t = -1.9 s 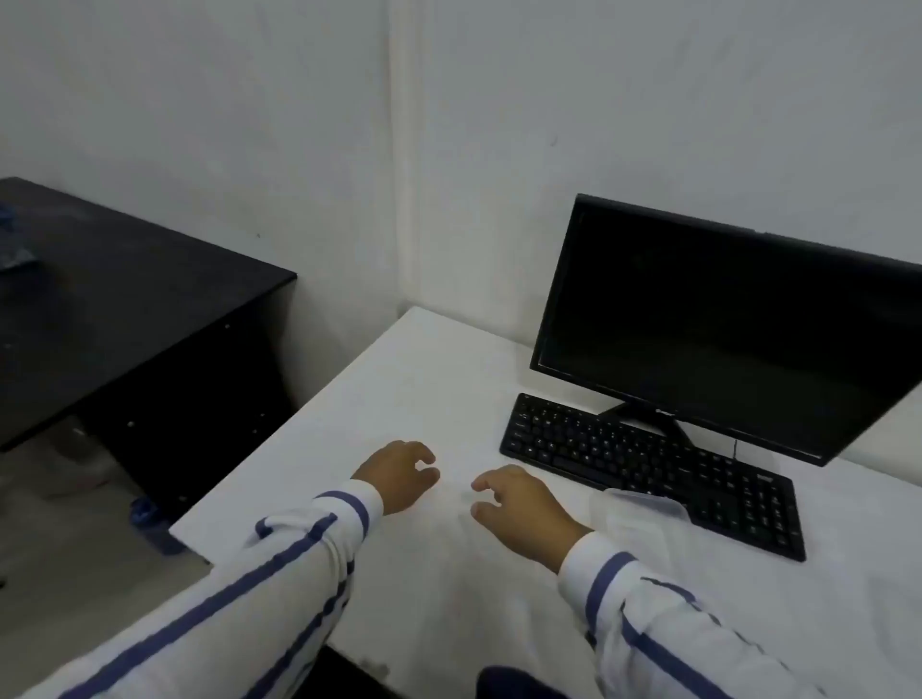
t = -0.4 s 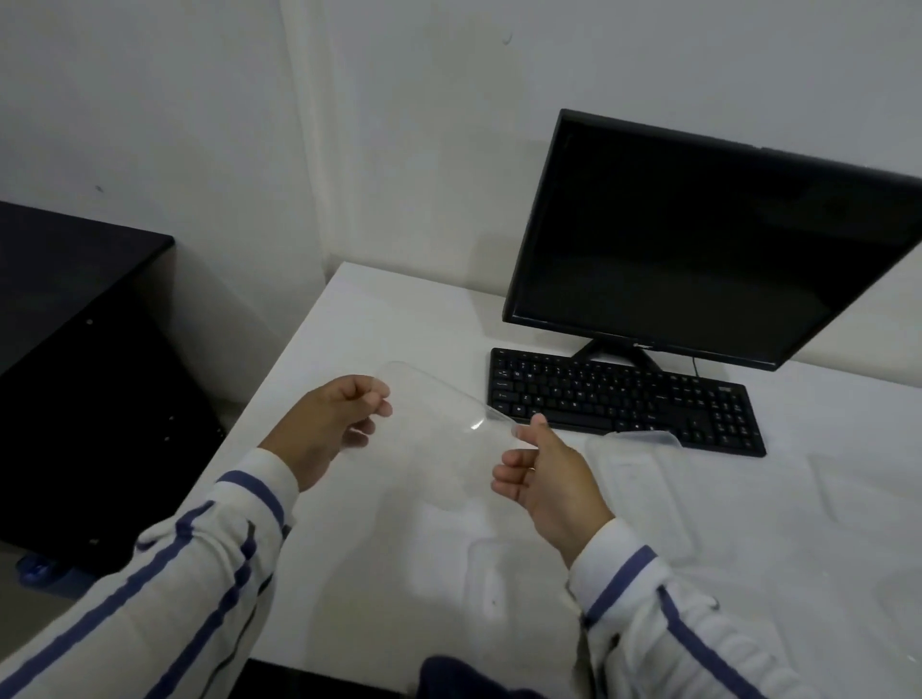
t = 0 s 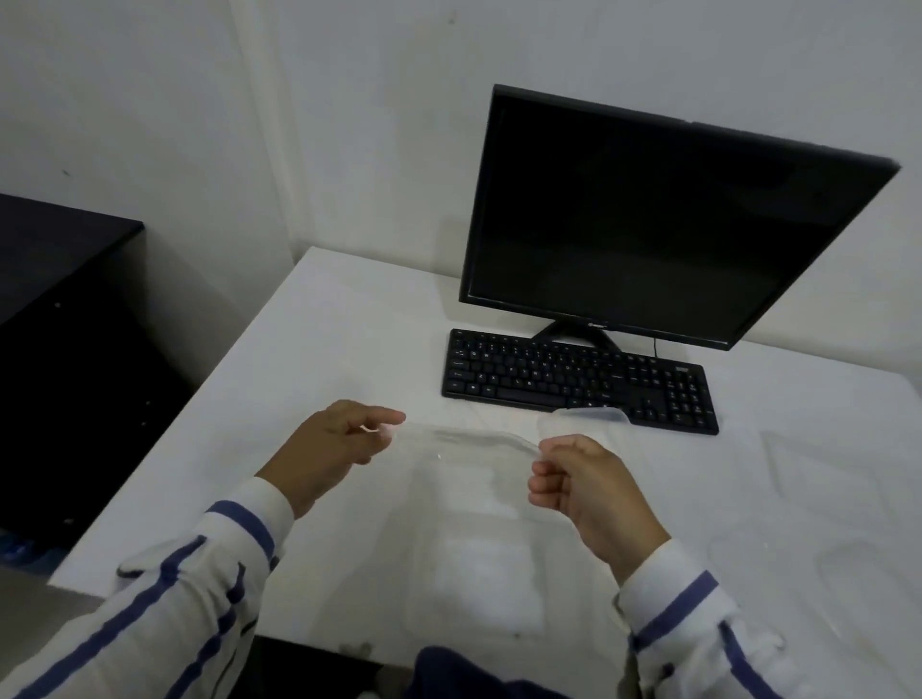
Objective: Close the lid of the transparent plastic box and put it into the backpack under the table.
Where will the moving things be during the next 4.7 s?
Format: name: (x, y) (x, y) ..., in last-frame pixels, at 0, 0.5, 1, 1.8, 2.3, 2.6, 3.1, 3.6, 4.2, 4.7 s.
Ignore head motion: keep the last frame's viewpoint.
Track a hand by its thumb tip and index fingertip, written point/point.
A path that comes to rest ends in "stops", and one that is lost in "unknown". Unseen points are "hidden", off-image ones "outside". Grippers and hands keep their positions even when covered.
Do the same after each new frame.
transparent plastic lid: (465, 454) (486, 543) (494, 570) (489, 570) (487, 570) (488, 571) (493, 571) (499, 576) stops
left hand: (383, 426)/(405, 417) (409, 545)/(402, 506) (413, 559)/(409, 517) (416, 581)/(408, 537) (413, 566)/(409, 528) (415, 568)/(412, 529) (429, 569)/(414, 509) (518, 563)/(474, 492) (504, 563)/(473, 524) (499, 565)/(463, 543)
right hand: (544, 455)/(536, 450) (574, 583)/(573, 531) (572, 586)/(575, 583) (575, 610)/(567, 588) (573, 592)/(567, 584) (573, 590)/(567, 589) (577, 576)/(574, 569) (523, 570)/(520, 518) (528, 631)/(512, 534) (515, 584)/(512, 502)

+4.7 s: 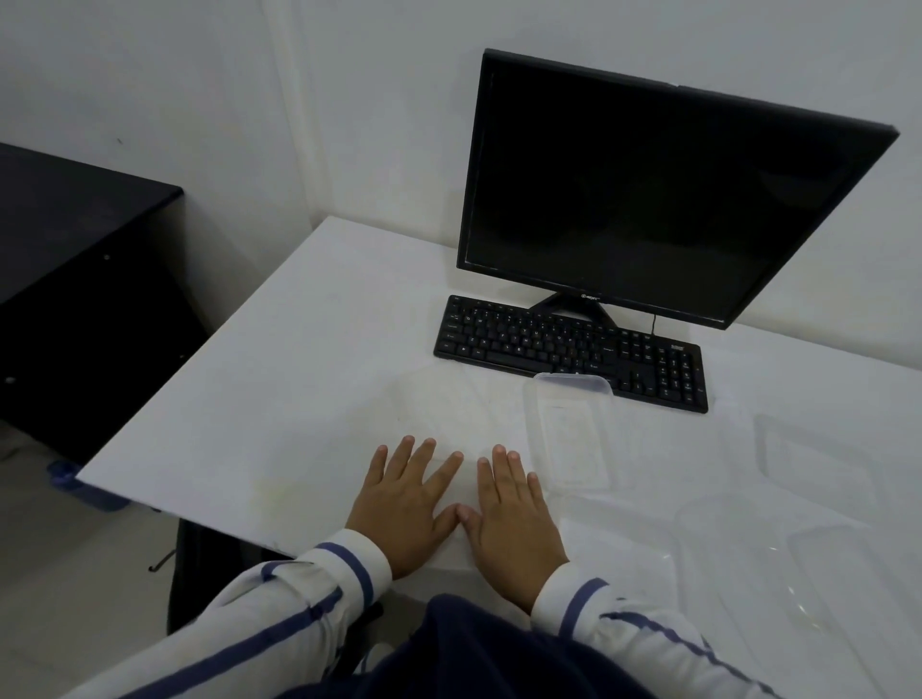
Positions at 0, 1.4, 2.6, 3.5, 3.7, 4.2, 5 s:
transparent plastic lid: (460, 512) (455, 512) (459, 510) (458, 511) (460, 516) (447, 513) (384, 509)
transparent plastic box: (458, 525) (458, 525) (458, 525) (458, 525) (458, 525) (458, 525) (360, 520)
left hand: (461, 502)/(436, 485) (467, 497)/(452, 457) (451, 487)/(432, 479) (461, 491)/(450, 444) (461, 493)/(451, 440) (432, 472)/(415, 435) (321, 453)/(336, 440)
right hand: (464, 508)/(481, 447) (459, 492)/(467, 442) (452, 495)/(478, 474) (459, 500)/(476, 445) (466, 498)/(479, 445) (438, 505)/(458, 494) (440, 466)/(464, 446)

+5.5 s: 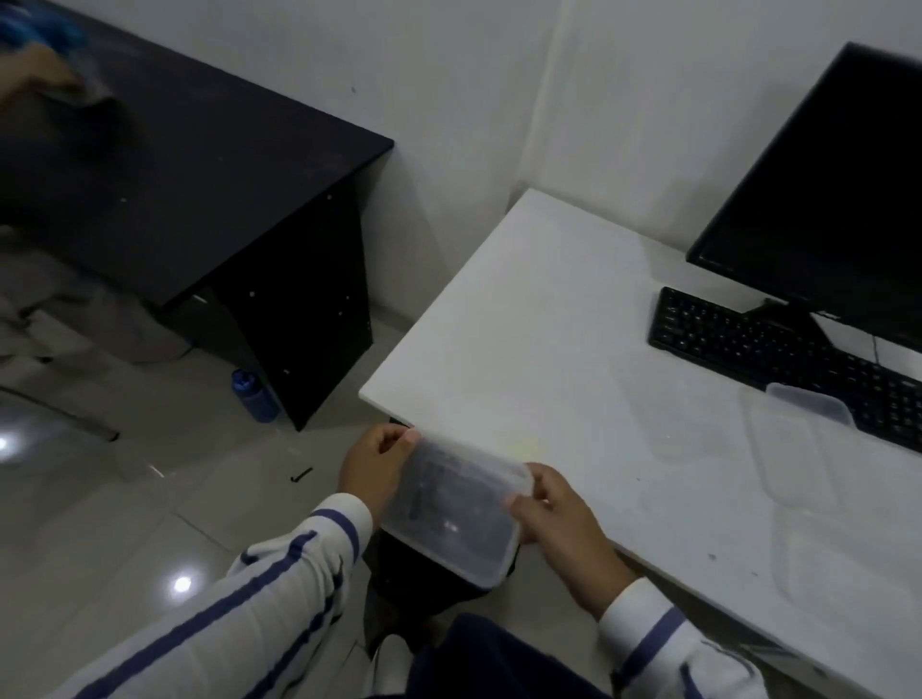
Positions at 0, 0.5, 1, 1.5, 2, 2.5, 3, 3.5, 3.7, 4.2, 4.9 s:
transparent plastic lid: (454, 507) (461, 526) (466, 512) (467, 490) hidden hidden hidden hidden hidden hidden hidden
transparent plastic box: (454, 513) (466, 528) (471, 514) (469, 492) hidden hidden hidden hidden hidden hidden hidden
transparent plastic lid: (667, 408) (667, 408) (667, 408) (667, 408) (667, 408) (667, 408) (667, 408) (667, 408) (664, 409) (742, 398) (866, 572)
black backpack: (418, 588) (413, 530) (419, 522) (436, 528) (434, 518) (482, 506) stops
left hand: (410, 432)/(412, 437) (411, 488)/(413, 471) (412, 480)/(385, 475) (428, 488)/(439, 501) (375, 484)/(374, 485) (422, 448)/(421, 425) (580, 395)/(589, 376) (644, 369)/(621, 340) (641, 360)/(622, 343) (695, 344)/(714, 348) (811, 528)/(818, 529)
right hand: (505, 496)/(506, 478) (477, 553)/(496, 529) (474, 524)/(500, 505) (449, 491)/(478, 481) (449, 558)/(472, 591) (478, 492)/(482, 515) (678, 446)/(667, 460) (702, 460)/(703, 462) (701, 469)/(699, 467) (796, 459)/(801, 450) outside

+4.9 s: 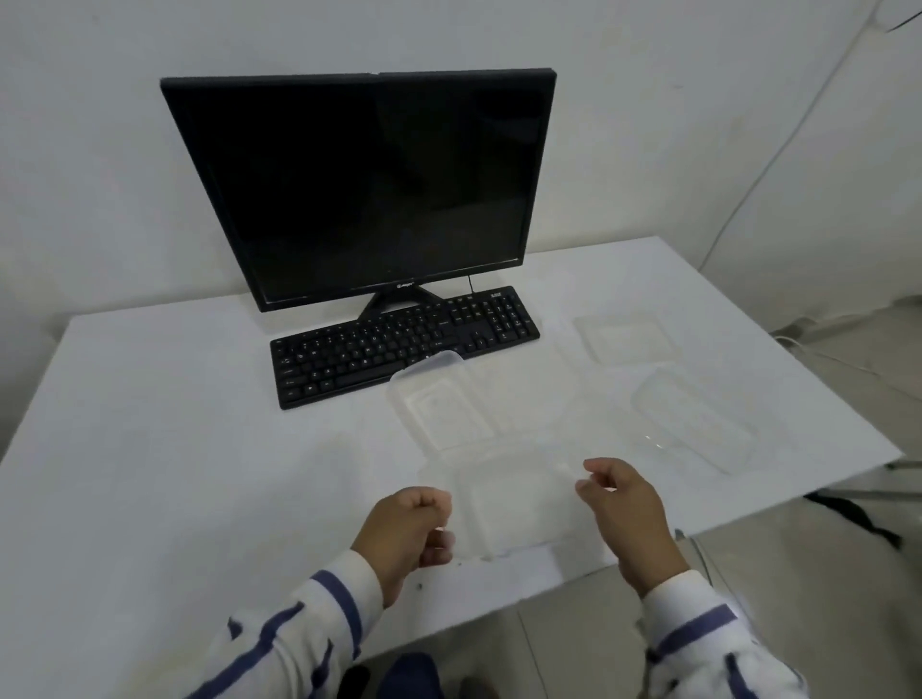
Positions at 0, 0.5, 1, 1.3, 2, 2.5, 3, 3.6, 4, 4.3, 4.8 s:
transparent plastic lid: (513, 497) (538, 504) (487, 514) (474, 514) (473, 521) stops
left hand: (447, 511)/(455, 504) (476, 526)/(461, 498) (422, 543)/(410, 516) (407, 541)/(395, 514) (399, 551)/(412, 531) (469, 507)/(429, 481) (470, 520)/(431, 511) (465, 510)/(427, 506) (470, 513)/(430, 499) (468, 520)/(442, 507) (465, 512)/(441, 507)
right hand: (580, 481)/(580, 464) (609, 479)/(596, 458) (565, 510)/(551, 488) (549, 508)/(542, 496) (548, 519)/(545, 510) (479, 499)/(483, 479) (478, 492)/(482, 491) (482, 506)/(480, 466) (482, 517)/(494, 497) (480, 513)/(481, 503) (477, 489)/(474, 491)

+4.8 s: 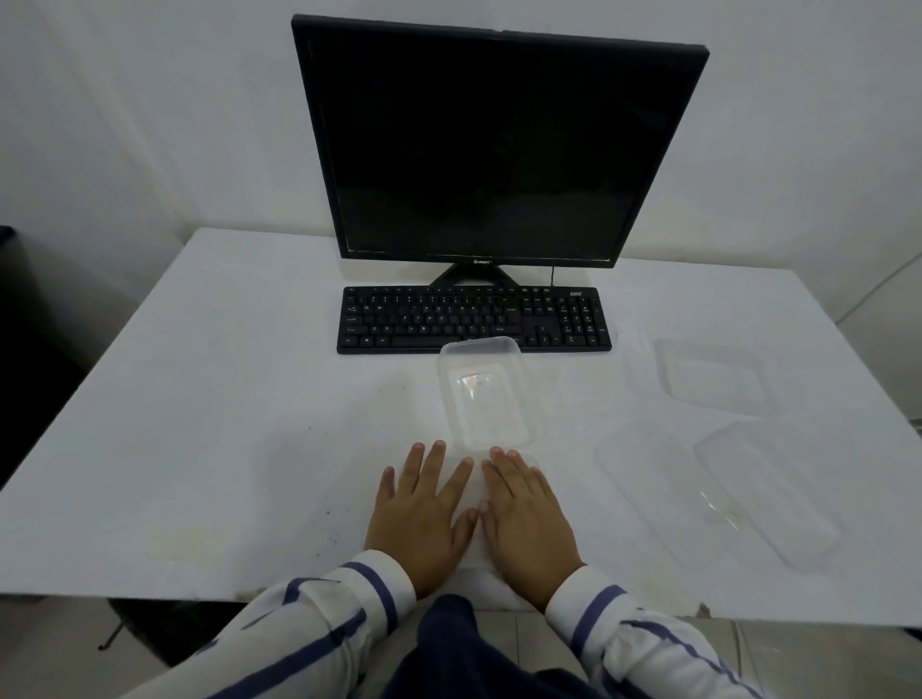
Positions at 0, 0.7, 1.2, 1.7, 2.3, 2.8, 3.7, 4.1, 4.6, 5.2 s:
transparent plastic lid: (474, 516) (472, 515) (468, 517) (475, 517) (480, 519) (435, 537) (180, 630) outside outside (126, 685)
transparent plastic box: (474, 527) (474, 527) (474, 527) (474, 527) (474, 527) (435, 548) (179, 641) outside outside (133, 693)
black backpack: (167, 628) (167, 628) (167, 628) (167, 628) (167, 628) (167, 628) (167, 628) outside outside outside
left hand: (472, 503)/(453, 490) (451, 487)/(450, 455) (430, 491)/(417, 438) (481, 504)/(477, 446) (457, 494)/(446, 439) (346, 496)/(349, 525) (84, 651)/(97, 665) (142, 650)/(143, 671) (152, 630)/(157, 649) outside
right hand: (489, 485)/(489, 485) (486, 495)/(496, 466) (483, 515)/(502, 482) (484, 492)/(487, 475) (500, 515)/(515, 454) (485, 529)/(503, 464) (206, 661)/(242, 581) outside/(227, 666) outside/(276, 686) outside/(197, 659)

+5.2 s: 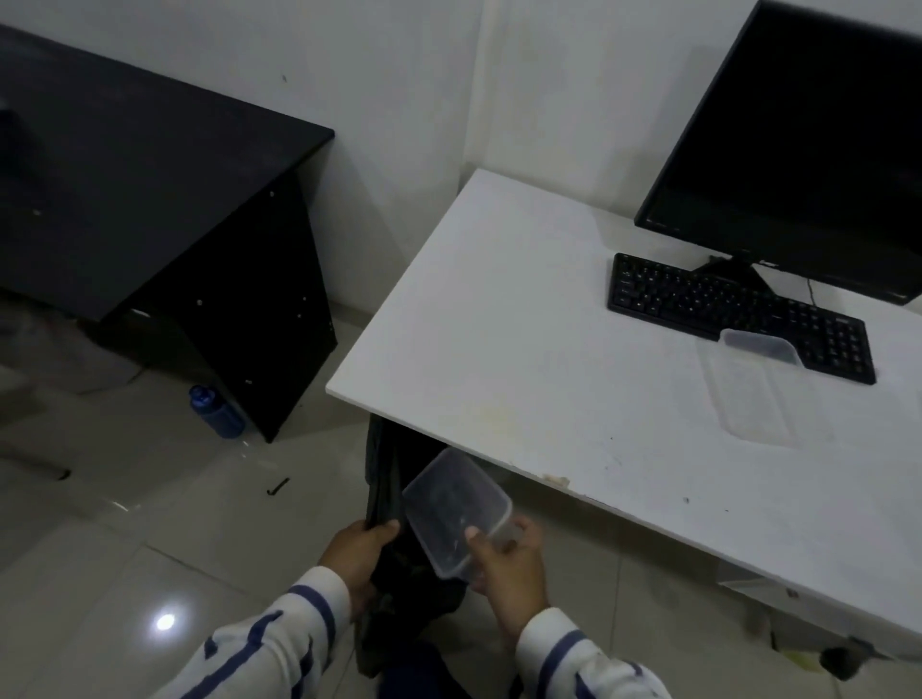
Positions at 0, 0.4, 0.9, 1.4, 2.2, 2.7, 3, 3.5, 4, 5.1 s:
transparent plastic lid: (455, 512) (407, 498) hidden hidden hidden hidden hidden hidden hidden hidden
transparent plastic box: (460, 519) (411, 505) hidden hidden hidden hidden hidden hidden hidden hidden
transparent plastic lid: outside outside outside outside outside outside outside outside (877, 408) (837, 398)
black backpack: (408, 555) (410, 546) (417, 519) (437, 532) (465, 461) hidden hidden hidden hidden hidden
left hand: (398, 525)/(398, 525) (386, 530)/(409, 518) (329, 519)/(325, 504) (386, 493)/(366, 445) (696, 455)/(702, 427) (884, 494)/(879, 469) (904, 501)/(865, 457) (898, 465)/(897, 456) (813, 362)/(818, 356) (768, 349)/(768, 363)
right hand: (461, 527)/(501, 514) (415, 550)/(424, 514) (494, 599)/(492, 580) (506, 592)/(503, 568) (764, 492)/(743, 478) outside/(921, 485) (908, 545)/(890, 520) outside outside (917, 452)/outside

